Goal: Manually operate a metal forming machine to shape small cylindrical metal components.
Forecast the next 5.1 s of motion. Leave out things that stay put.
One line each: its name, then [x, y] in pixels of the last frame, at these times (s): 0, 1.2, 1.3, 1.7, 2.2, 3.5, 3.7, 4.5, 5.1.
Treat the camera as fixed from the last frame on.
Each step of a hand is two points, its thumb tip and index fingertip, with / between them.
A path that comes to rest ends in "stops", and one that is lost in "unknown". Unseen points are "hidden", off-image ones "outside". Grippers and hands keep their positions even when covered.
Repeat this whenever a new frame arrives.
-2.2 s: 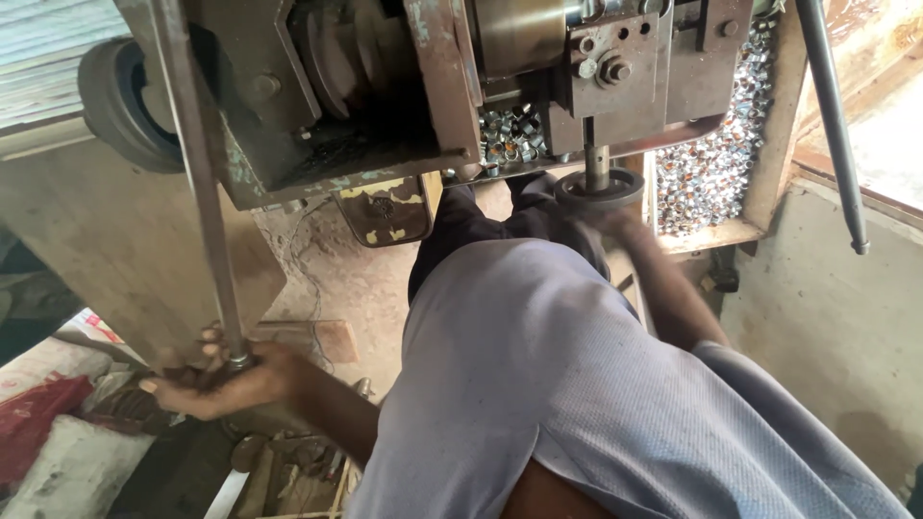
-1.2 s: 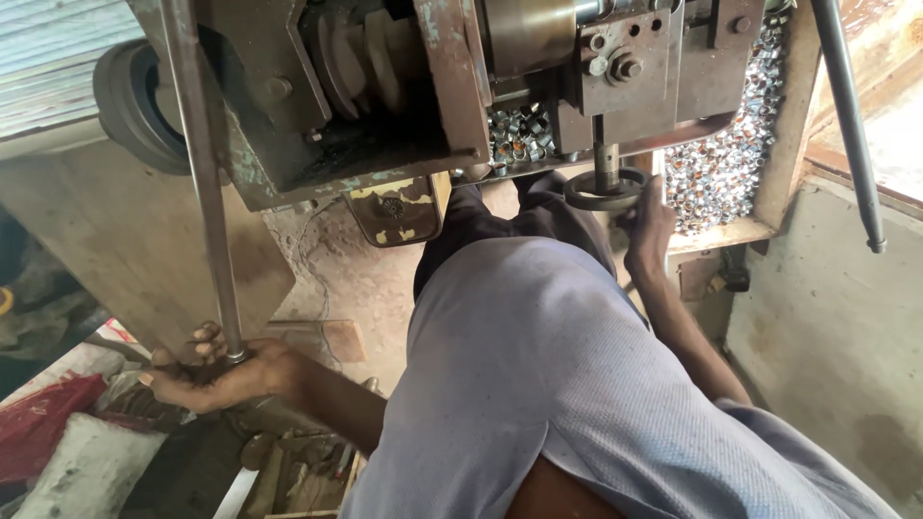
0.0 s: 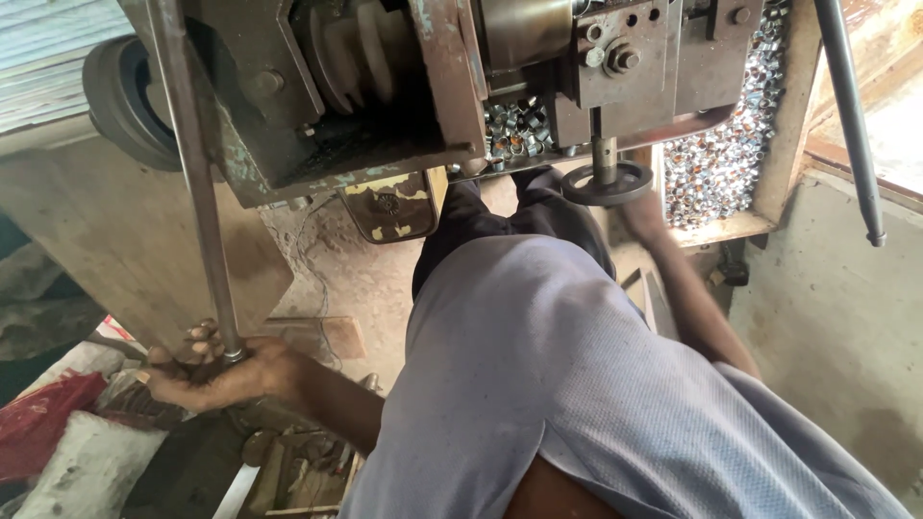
left hand: [154, 382]/[161, 351] [156, 387]/[155, 350] [157, 386]/[153, 351] [146, 375]/[164, 348] [152, 374]/[163, 347] [151, 378]/[159, 347] [158, 387]/[161, 354] [153, 376]/[163, 346] [174, 382]/[151, 359]
right hand: [613, 187]/[607, 187] [592, 203]/[582, 213] [647, 184]/[617, 207] [686, 167]/[648, 205] [625, 183]/[606, 206] [606, 189]/[604, 175] [597, 203]/[590, 204] [688, 162]/[651, 199] [626, 194]/[617, 202]

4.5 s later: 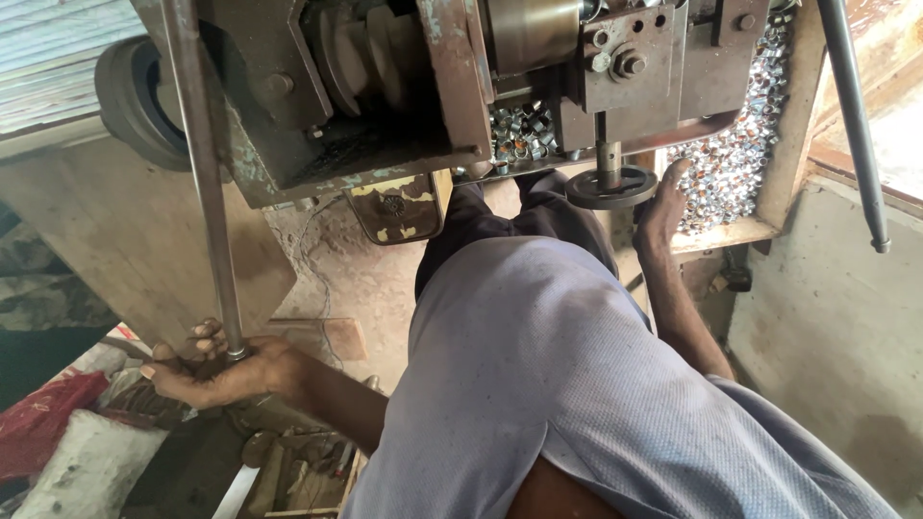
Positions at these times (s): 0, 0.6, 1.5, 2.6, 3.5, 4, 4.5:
long steel lever: [208, 177] [201, 178] [206, 177] [163, 204] [221, 177] stops
black handwheel: [610, 186] [605, 183] [608, 186] [584, 180] [610, 186] stops
left hand: [154, 375]/[165, 346] [175, 382]/[153, 359] [158, 382]/[158, 351] [204, 394]/[115, 408] [207, 359]/[165, 370] [171, 374]/[162, 341] [153, 374]/[158, 343]
right hand: [687, 165]/[650, 202] [626, 197]/[617, 206] [635, 192]/[629, 178] [654, 156]/[619, 188] [587, 204]/[588, 185] [627, 217]/[619, 211] [678, 176]/[637, 184]

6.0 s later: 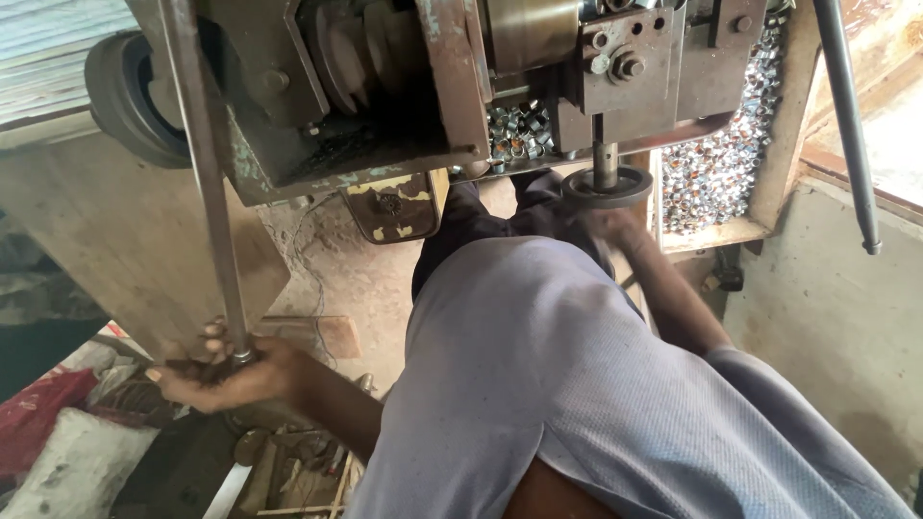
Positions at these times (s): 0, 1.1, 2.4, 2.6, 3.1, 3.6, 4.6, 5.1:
left hand: [205, 343]/[158, 370] [201, 333]/[150, 371] [199, 329]/[153, 373] [221, 329]/[178, 377] [156, 379]/[155, 348] [174, 371]/[151, 357] [218, 358]/[136, 366] [223, 328]/[174, 380]
right hand: [576, 200]/[564, 199] [682, 171]/[628, 183] [585, 221]/[579, 217] [587, 193]/[590, 183] [626, 202]/[616, 197] [674, 170]/[629, 178] [565, 201]/[560, 191] [593, 201]/[585, 195]

